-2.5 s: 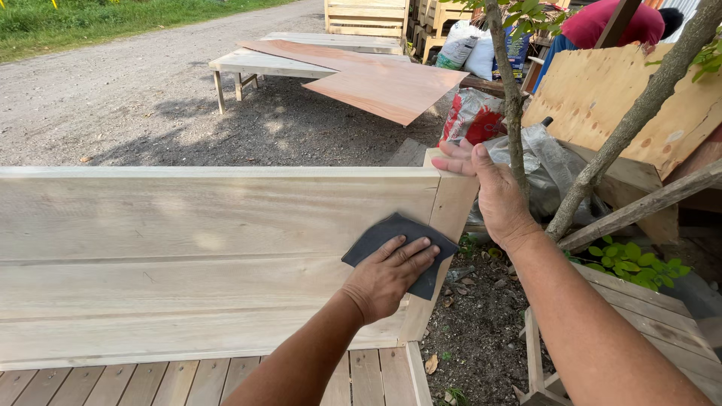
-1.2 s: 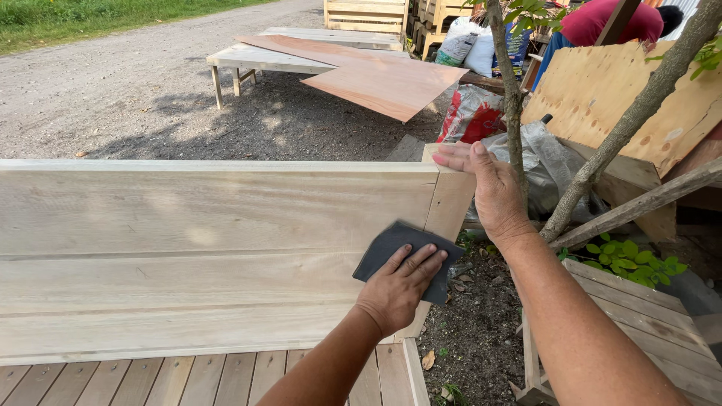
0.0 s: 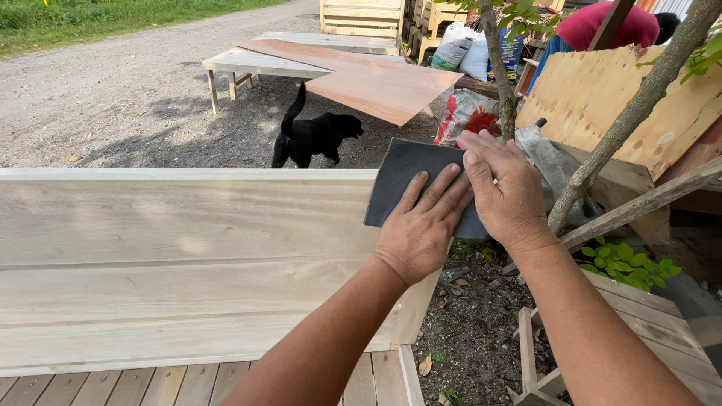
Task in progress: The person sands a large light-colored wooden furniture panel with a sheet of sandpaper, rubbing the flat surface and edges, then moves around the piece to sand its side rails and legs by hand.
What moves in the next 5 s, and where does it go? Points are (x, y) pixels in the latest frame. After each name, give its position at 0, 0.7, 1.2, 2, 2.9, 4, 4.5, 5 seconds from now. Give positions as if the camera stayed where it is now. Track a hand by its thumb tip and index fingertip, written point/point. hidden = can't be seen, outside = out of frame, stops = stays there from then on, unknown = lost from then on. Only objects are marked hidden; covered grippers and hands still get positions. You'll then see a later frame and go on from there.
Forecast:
dark gray sandpaper sheet: (423, 187) (358, 179) (441, 168) (449, 178) (260, 192) (204, 241) (179, 254) (251, 260)
left hand: (449, 227)/(470, 185) (369, 220)/(398, 182) (458, 213)/(482, 176) (478, 213)/(498, 175) (300, 203)/(294, 167) (253, 240)/(226, 215) (224, 252)/(200, 228) (283, 275)/(282, 243)
right hand: (469, 152)/(461, 140) (507, 146)/(491, 136) (514, 143)/(494, 132) (544, 137)/(519, 121) (406, 155)/(389, 164) (375, 191)/(388, 160) (375, 190)/(389, 161) (389, 172)/(390, 159)

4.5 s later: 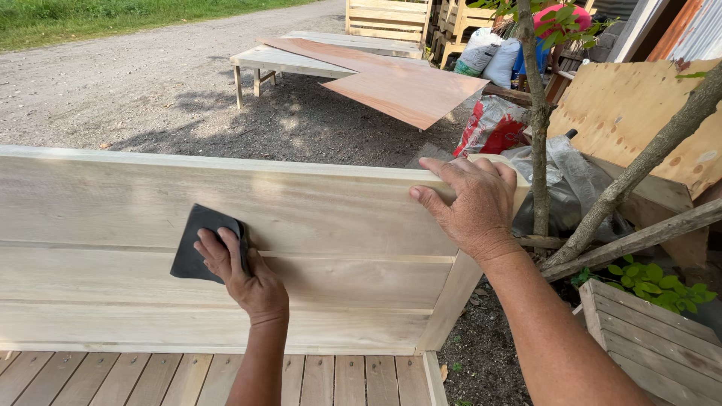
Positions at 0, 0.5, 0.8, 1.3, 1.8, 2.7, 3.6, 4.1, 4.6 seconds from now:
dark gray sandpaper sheet: (210, 244) (277, 255) (395, 261) (326, 201) (350, 224) (360, 236) (134, 226) (379, 248) (294, 246)
left hand: (252, 245)/(231, 220) (307, 271)/(309, 240) (400, 283)/(424, 251) (364, 232)/(368, 194) (384, 246)/(396, 214) (389, 252)/(399, 221) (158, 210)/(116, 198) (385, 268)/(415, 240) (336, 251)/(318, 222)
right hand: (410, 192)/(425, 164) (426, 175)/(426, 162) (425, 172)/(425, 159) (424, 174)/(424, 166) (450, 149)/(427, 162) (427, 160)/(436, 178) (403, 187)/(435, 182) (412, 178)/(433, 179) (413, 177)/(434, 179)

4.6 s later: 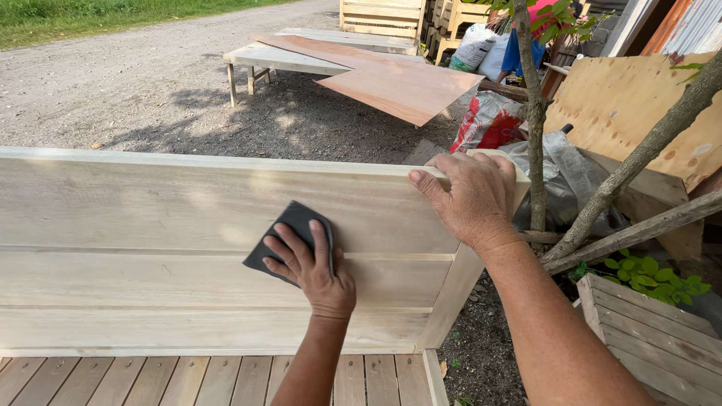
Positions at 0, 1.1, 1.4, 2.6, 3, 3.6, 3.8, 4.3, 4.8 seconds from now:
dark gray sandpaper sheet: (291, 245) (378, 294) (374, 290) (386, 281) (319, 292) (339, 305) (399, 307) (365, 304) (264, 287)
left hand: (333, 249)/(315, 221) (382, 314)/(412, 291) (382, 310)/(410, 284) (391, 304)/(421, 276) (335, 311)/(361, 281) (347, 332)/(375, 307) (407, 336)/(432, 310) (369, 328)/(399, 303) (299, 300)/(294, 269)
right hand: (411, 173)/(432, 176) (408, 171)/(432, 174) (406, 170)/(431, 174) (409, 169)/(432, 171) (408, 169)/(429, 175) (409, 170)/(432, 175) (411, 171)/(432, 171) (414, 175)/(425, 157) (415, 182)/(431, 159)

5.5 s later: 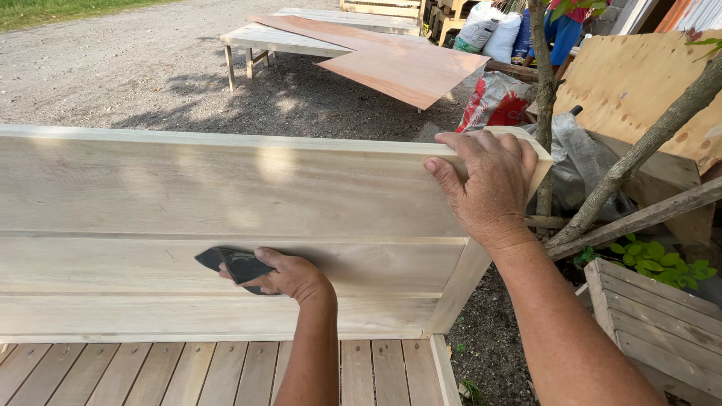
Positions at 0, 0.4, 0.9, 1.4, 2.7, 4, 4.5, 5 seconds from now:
dark gray sandpaper sheet: (237, 266) (224, 268) (240, 264) (253, 263) (209, 314) (248, 293) (356, 290) (383, 289)
left hand: (258, 244)/(224, 273) (245, 248)/(203, 274) (262, 247)/(213, 259) (276, 243)/(225, 252) (187, 321)/(204, 314) (229, 285)/(241, 284) (337, 274)/(333, 273) (363, 276)/(360, 269)
right hand: (424, 164)/(441, 141) (428, 165)/(446, 137) (427, 184)/(451, 132) (412, 277)/(396, 243) (437, 260)/(421, 240) (438, 249)/(426, 229) (435, 253)/(418, 231) (437, 252)/(417, 248)

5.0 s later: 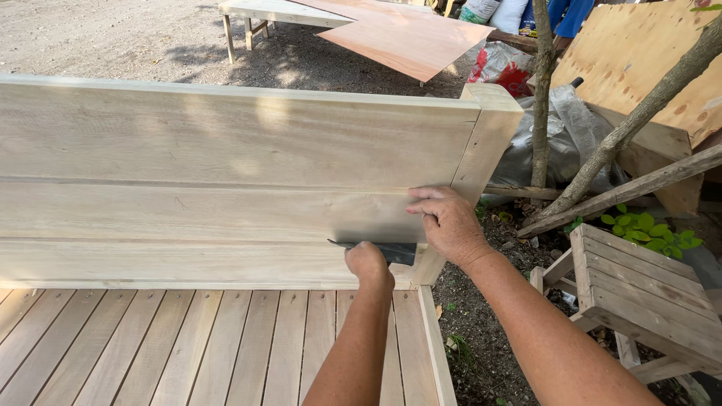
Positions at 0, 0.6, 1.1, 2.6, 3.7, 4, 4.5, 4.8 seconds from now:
dark gray sandpaper sheet: (378, 250) (388, 254) (289, 250) (153, 275) (248, 273) (242, 270) (243, 282) (217, 292)
left hand: (359, 238)/(357, 232) (375, 242)/(362, 232) (281, 246)/(275, 239) (171, 278)/(119, 280) (245, 265)/(240, 278) (242, 261)/(232, 277) (226, 271)/(232, 281) (198, 280)/(215, 284)
right hand: (428, 214)/(409, 210) (425, 217)/(408, 216) (416, 222)/(402, 219) (372, 239)/(362, 241) (369, 244)/(360, 244) stops

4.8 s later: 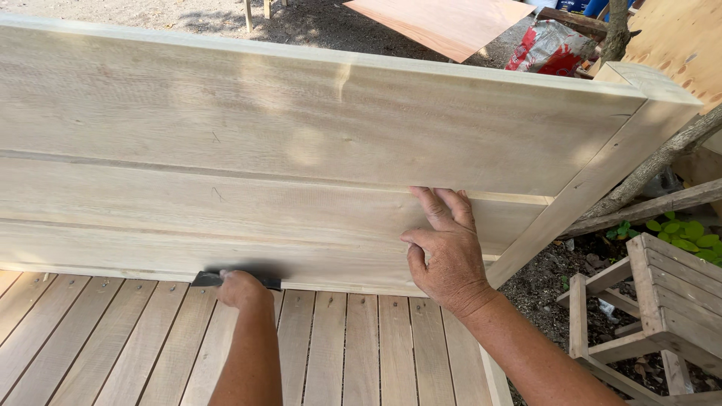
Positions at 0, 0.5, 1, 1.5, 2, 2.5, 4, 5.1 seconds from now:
dark gray sandpaper sheet: (237, 280) (262, 297) (239, 295) (326, 299) (401, 303) (315, 295) (315, 291) (436, 292)
left hand: (218, 266)/(234, 271) (253, 281)/(243, 285) (233, 278)/(229, 291) (319, 281)/(306, 294) (404, 280)/(393, 298) (307, 278)/(300, 286) (305, 287)/(300, 281) (435, 294)/(437, 291)
right hand: (414, 246)/(405, 244) (412, 248)/(405, 248) (410, 251)/(404, 252) (404, 249)/(398, 256) (404, 251)/(399, 259) (408, 239)/(401, 235) (394, 248)/(395, 249) (479, 268)/(453, 281)

